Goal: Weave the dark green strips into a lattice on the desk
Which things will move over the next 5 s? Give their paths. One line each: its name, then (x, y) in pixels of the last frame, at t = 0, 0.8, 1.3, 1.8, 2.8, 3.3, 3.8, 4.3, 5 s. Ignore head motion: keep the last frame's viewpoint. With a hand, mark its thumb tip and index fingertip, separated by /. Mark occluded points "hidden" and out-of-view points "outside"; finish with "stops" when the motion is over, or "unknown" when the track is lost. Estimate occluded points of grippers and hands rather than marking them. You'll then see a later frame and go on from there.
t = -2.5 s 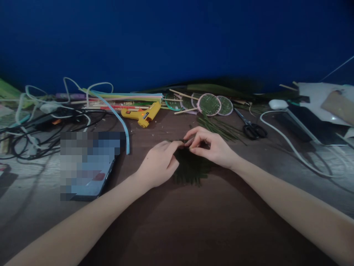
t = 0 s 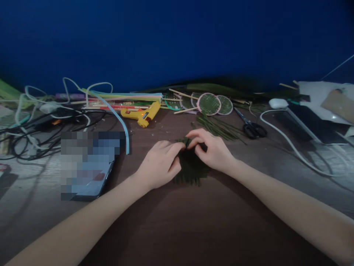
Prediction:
left hand: (175, 158)/(183, 150) (169, 153)/(180, 147) (160, 143)/(174, 141) (181, 161)/(185, 155) (174, 152)/(181, 147) stops
right hand: (199, 146)/(188, 142) (198, 145)/(189, 137) (199, 145)/(188, 137) (198, 144)/(190, 138) (193, 137)/(188, 132) (188, 145)/(188, 144) (190, 145)/(188, 143) (188, 145)/(186, 141) (190, 144)/(190, 146)

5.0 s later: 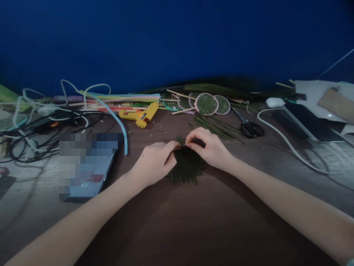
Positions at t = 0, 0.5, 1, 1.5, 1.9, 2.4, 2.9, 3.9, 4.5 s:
left hand: (170, 153)/(178, 148) (170, 154)/(179, 139) (170, 154)/(178, 144) (171, 156)/(180, 147) (172, 159)/(181, 147) (176, 160)/(187, 151) (174, 159)/(184, 152) stops
right hand: (187, 144)/(188, 146) (186, 148)/(187, 149) (186, 145)/(185, 146) (189, 146)/(184, 138) (193, 144)/(185, 137) (190, 145)/(184, 143) (189, 147)/(182, 148) (192, 145)/(179, 144) (193, 144)/(182, 145)

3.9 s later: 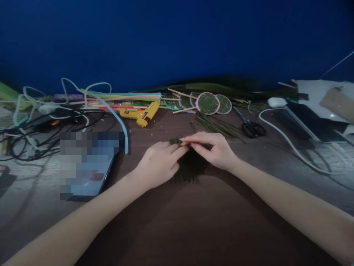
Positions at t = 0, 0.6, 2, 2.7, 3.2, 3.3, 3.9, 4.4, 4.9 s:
right hand: (193, 144)/(181, 143) (194, 144)/(184, 144) (191, 146)/(190, 141) (198, 144)/(193, 147) (197, 147)/(191, 145) (197, 147)/(191, 145) (197, 148)/(189, 141) (193, 145)/(189, 134) (195, 141)/(189, 139)

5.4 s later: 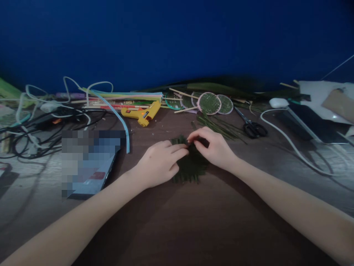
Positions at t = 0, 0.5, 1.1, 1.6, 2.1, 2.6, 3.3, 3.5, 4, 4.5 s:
dark green woven leaf lattice: (186, 159) (186, 159) (186, 159) (186, 159) (182, 162) (178, 165) stops
left hand: (174, 159)/(186, 155) (175, 160)/(186, 155) (176, 160)/(186, 155) (176, 161)/(185, 156) (179, 163)/(185, 157) (178, 165)/(179, 162) (179, 163)/(180, 161) stops
right hand: (197, 142)/(189, 142) (195, 145)/(189, 145) (190, 143)/(186, 146) (192, 143)/(186, 140) (198, 140)/(191, 139) (194, 144)/(194, 146) (194, 142)/(190, 146) (194, 144)/(189, 143) (198, 146)/(192, 148) (196, 146)/(192, 148)

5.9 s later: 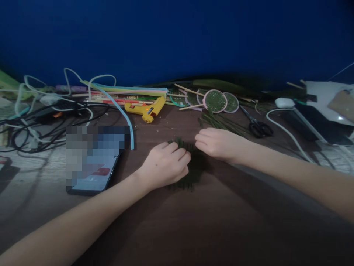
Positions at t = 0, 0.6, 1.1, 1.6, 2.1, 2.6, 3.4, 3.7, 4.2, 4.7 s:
right hand: (199, 145)/(203, 150) (205, 144)/(204, 150) (197, 145)/(202, 151) (200, 144)/(202, 146) (203, 144)/(202, 149) (200, 142)/(199, 143) (203, 144)/(200, 149) (203, 145)/(200, 147) (197, 137)/(196, 141) (206, 129)/(196, 123)

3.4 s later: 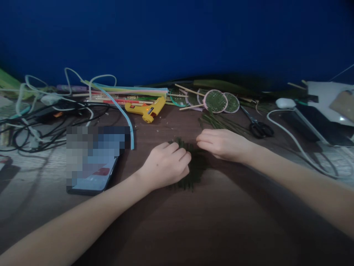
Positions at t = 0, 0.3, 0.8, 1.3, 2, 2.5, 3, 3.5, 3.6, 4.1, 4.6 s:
left hand: (186, 159)/(186, 158) (186, 159)/(186, 158) (186, 160)/(186, 157) (185, 161)/(186, 158) (187, 165)/(187, 162) (186, 165)/(186, 161) (159, 140)/(164, 131) (157, 132)/(161, 129) (156, 132)/(161, 129) (155, 131)/(158, 130) (154, 129)/(158, 129)
right hand: (204, 144)/(201, 149) (203, 145)/(200, 148) (197, 138)/(196, 141) (207, 129)/(197, 123) (205, 129)/(198, 125) (204, 130)/(196, 126) (206, 129)/(196, 129) stops

